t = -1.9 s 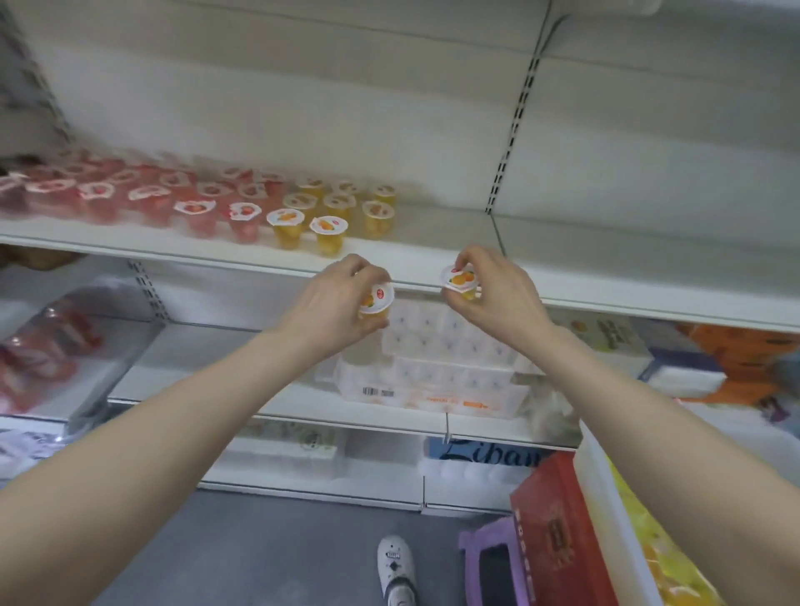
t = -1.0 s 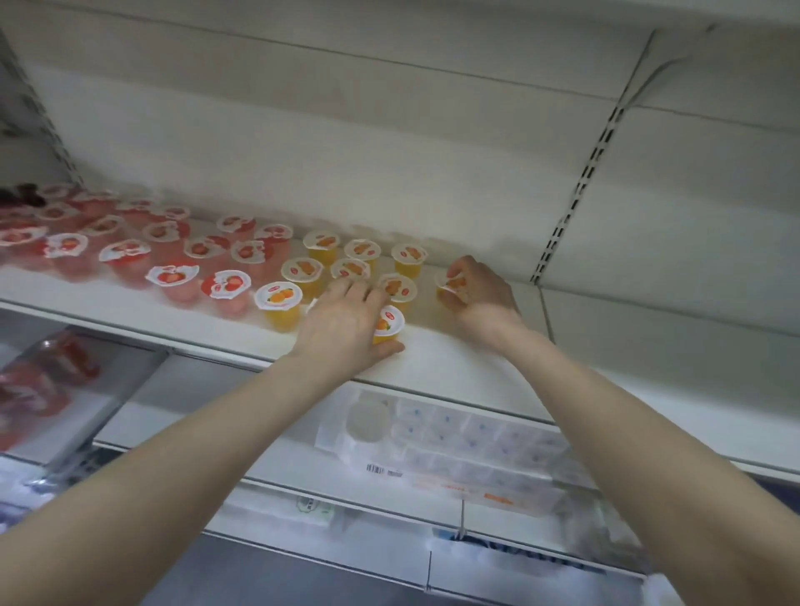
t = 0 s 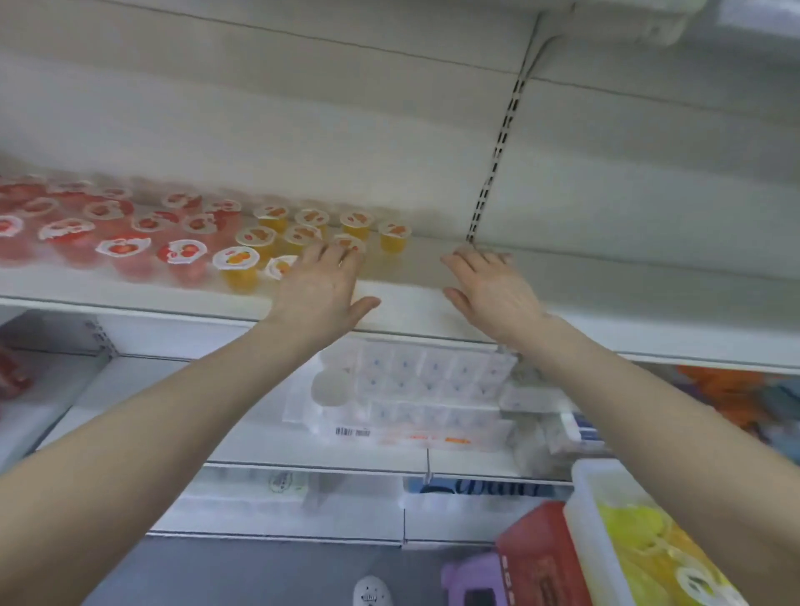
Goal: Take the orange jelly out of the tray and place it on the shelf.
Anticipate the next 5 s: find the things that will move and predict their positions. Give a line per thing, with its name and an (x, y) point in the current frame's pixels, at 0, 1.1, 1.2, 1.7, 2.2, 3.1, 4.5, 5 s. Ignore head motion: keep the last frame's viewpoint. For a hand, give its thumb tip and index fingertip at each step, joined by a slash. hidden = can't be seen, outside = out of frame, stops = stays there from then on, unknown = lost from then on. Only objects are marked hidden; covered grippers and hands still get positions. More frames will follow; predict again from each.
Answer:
orange jelly cup: hidden (686, 513) (686, 513) (686, 513) (700, 515) (631, 514) (372, 306) (384, 287)
orange jelly cup: hidden (738, 517) (738, 517) (723, 507) (782, 530) (756, 530) (411, 266) (395, 250)
left hand: (374, 303)/(351, 260) (713, 582)/(706, 533) (716, 579)/(707, 534) (686, 554)/(683, 517) (681, 530)/(710, 503) (642, 545)/(634, 482) (386, 330)/(368, 286) (394, 305)/(375, 274)
right hand: (453, 297)/(454, 268) outside outside/(795, 566) (714, 523)/(725, 501) (778, 555)/(760, 511) (735, 542)/(741, 505) (412, 280)/(411, 255) (396, 265)/(396, 241)

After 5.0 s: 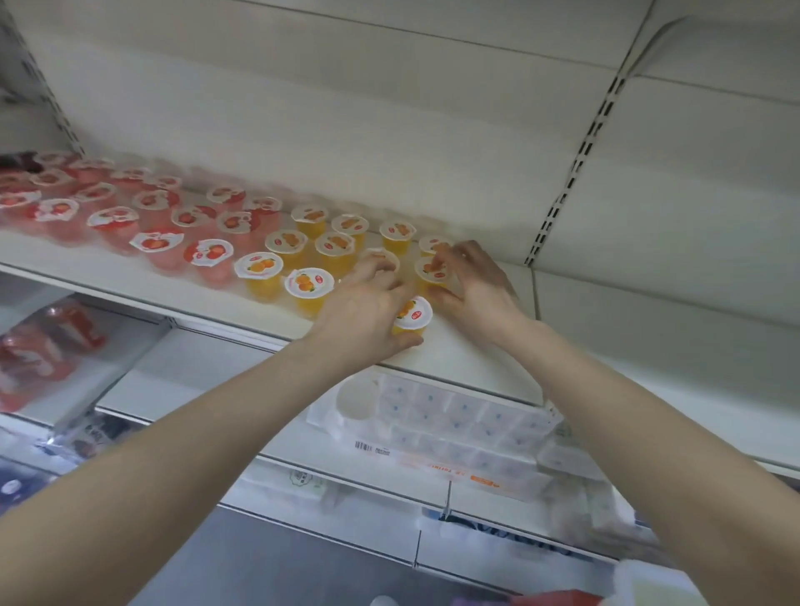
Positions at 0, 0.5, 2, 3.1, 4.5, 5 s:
orange jelly cup: (411, 316) (414, 306) hidden hidden (401, 301) (401, 301)
orange jelly cup: hidden hidden hidden outside outside (460, 509)
orange jelly cup: hidden hidden hidden outside outside (620, 564)
left hand: (418, 340)/(403, 300) (421, 331)/(404, 287) outside outside outside (470, 515)/(463, 439)
right hand: (431, 291)/(435, 263) (440, 293)/(439, 267) outside outside outside (564, 462)/(587, 442)

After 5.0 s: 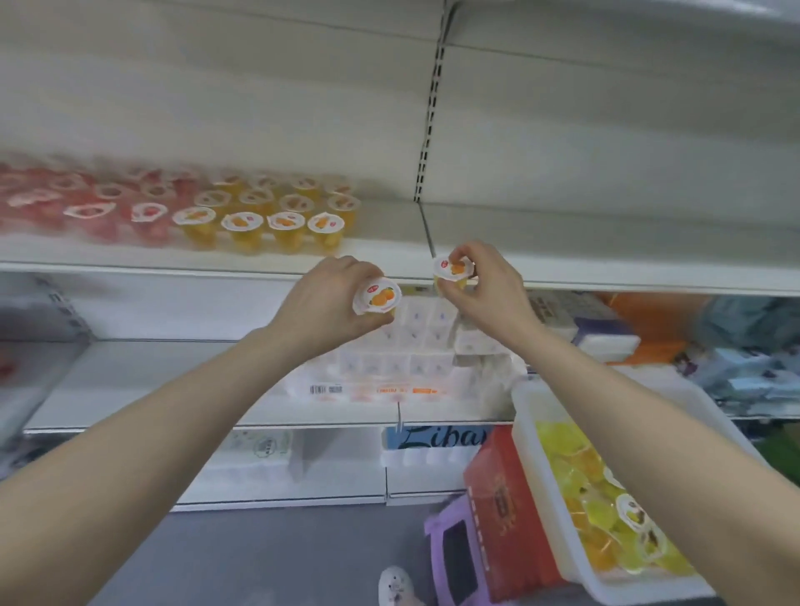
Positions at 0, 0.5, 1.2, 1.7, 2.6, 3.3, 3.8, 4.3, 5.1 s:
orange jelly cup: (379, 297) (371, 235) (381, 216) stops
orange jelly cup: (454, 271) (406, 209) (384, 189) stops
orange jelly cup: hidden hidden hidden hidden hidden hidden (676, 528) (688, 494) (688, 492)
left hand: (390, 318)/(378, 280) (375, 244)/(364, 224) (380, 233)/(366, 212) (380, 242)/(364, 217) (498, 335)/(497, 299) (612, 515)/(611, 481) (579, 531)/(581, 496) (582, 529)/(582, 494) (587, 469)/(592, 442)
right hand: (443, 281)/(453, 266) (399, 217)/(406, 207) (383, 199)/(383, 189) (395, 205)/(386, 188) (576, 343)/(575, 314) (708, 531)/(693, 489) (682, 543)/(652, 507) (679, 504)/(676, 476) (679, 502)/(675, 469)

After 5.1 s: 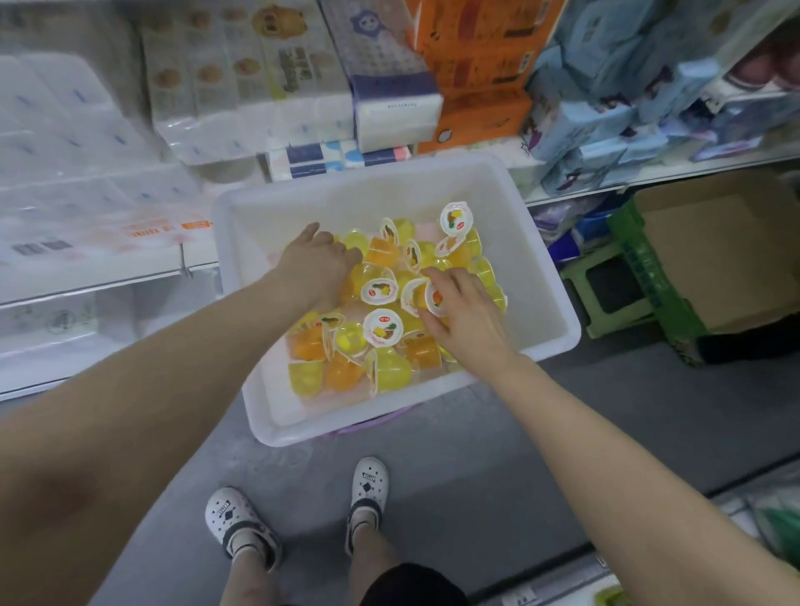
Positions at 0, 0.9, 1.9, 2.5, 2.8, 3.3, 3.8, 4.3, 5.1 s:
orange jelly cup: (350, 277) (147, 260) outside outside outside stops
orange jelly cup: (435, 297) (265, 226) outside outside outside outside stops
left hand: (337, 290)/(353, 256) (133, 288)/(128, 222) outside outside outside outside outside (171, 273)/(185, 232) (287, 295)/(295, 291)
right hand: (425, 310)/(430, 272) (251, 249)/(260, 189) outside outside outside outside outside (337, 281)/(339, 222) (372, 266)/(369, 240)

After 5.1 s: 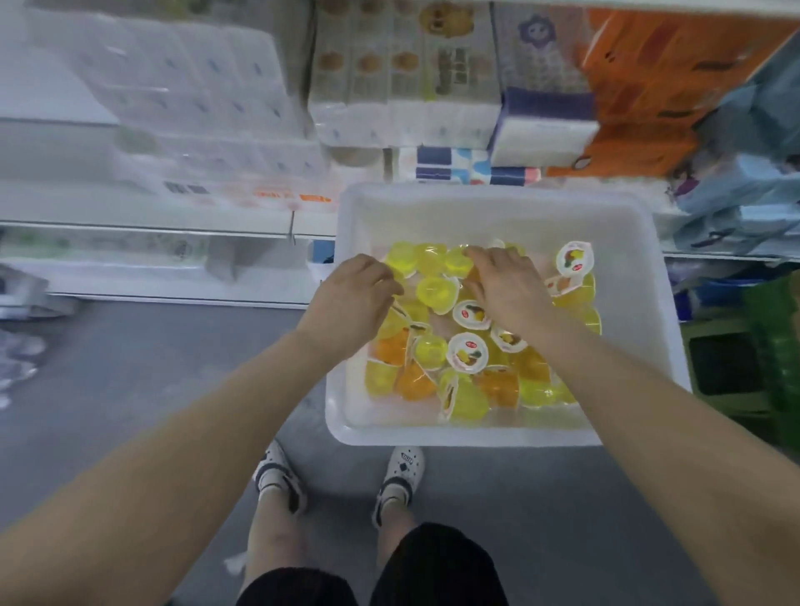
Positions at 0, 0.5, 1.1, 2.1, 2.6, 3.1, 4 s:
orange jelly cup: (416, 382) (416, 382) (418, 384) (379, 317) (97, 112) outside outside
orange jelly cup: (475, 270) (489, 280) (518, 352) (480, 313) (209, 89) outside outside
left hand: (386, 297)/(394, 294) (388, 296)/(394, 295) (412, 397)/(421, 368) (366, 348)/(386, 294) (82, 162)/(61, 45) outside outside
right hand: (472, 287)/(476, 259) (481, 284)/(490, 268) (505, 374)/(525, 349) (465, 327)/(488, 303) (232, 123)/(255, 75) outside outside

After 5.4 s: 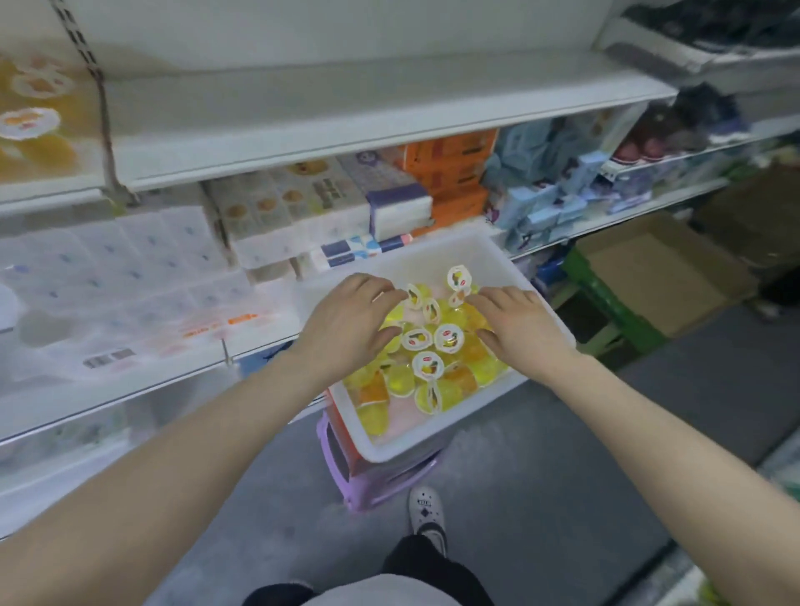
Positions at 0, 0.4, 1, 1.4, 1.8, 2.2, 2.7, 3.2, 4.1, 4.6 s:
orange jelly cup: hidden (468, 295) (474, 294) (470, 293) (431, 272) (327, 225) (136, 113) (116, 95) (107, 61) (129, 76)
orange jelly cup: hidden (476, 349) (514, 309) (515, 310) (481, 268) (394, 197) (200, 76) (133, 68) (129, 61) (129, 61)
left hand: (394, 335)/(395, 296) (427, 354)/(425, 328) (476, 304)/(470, 275) (469, 307)/(468, 281) (435, 287)/(425, 254) (338, 240)/(312, 210) (163, 143)/(119, 108) (140, 128)/(106, 113) (144, 103)/(110, 63) (302, 184)/(287, 151)
right hand: (485, 341)/(475, 305) (487, 361)/(467, 332) (520, 324)/(510, 295) (519, 324)/(511, 296) (485, 285)/(474, 252) (391, 215)/(384, 188) (194, 93)/(193, 70) (128, 81)/(127, 63) (186, 70)/(164, 41) (379, 168)/(364, 143)

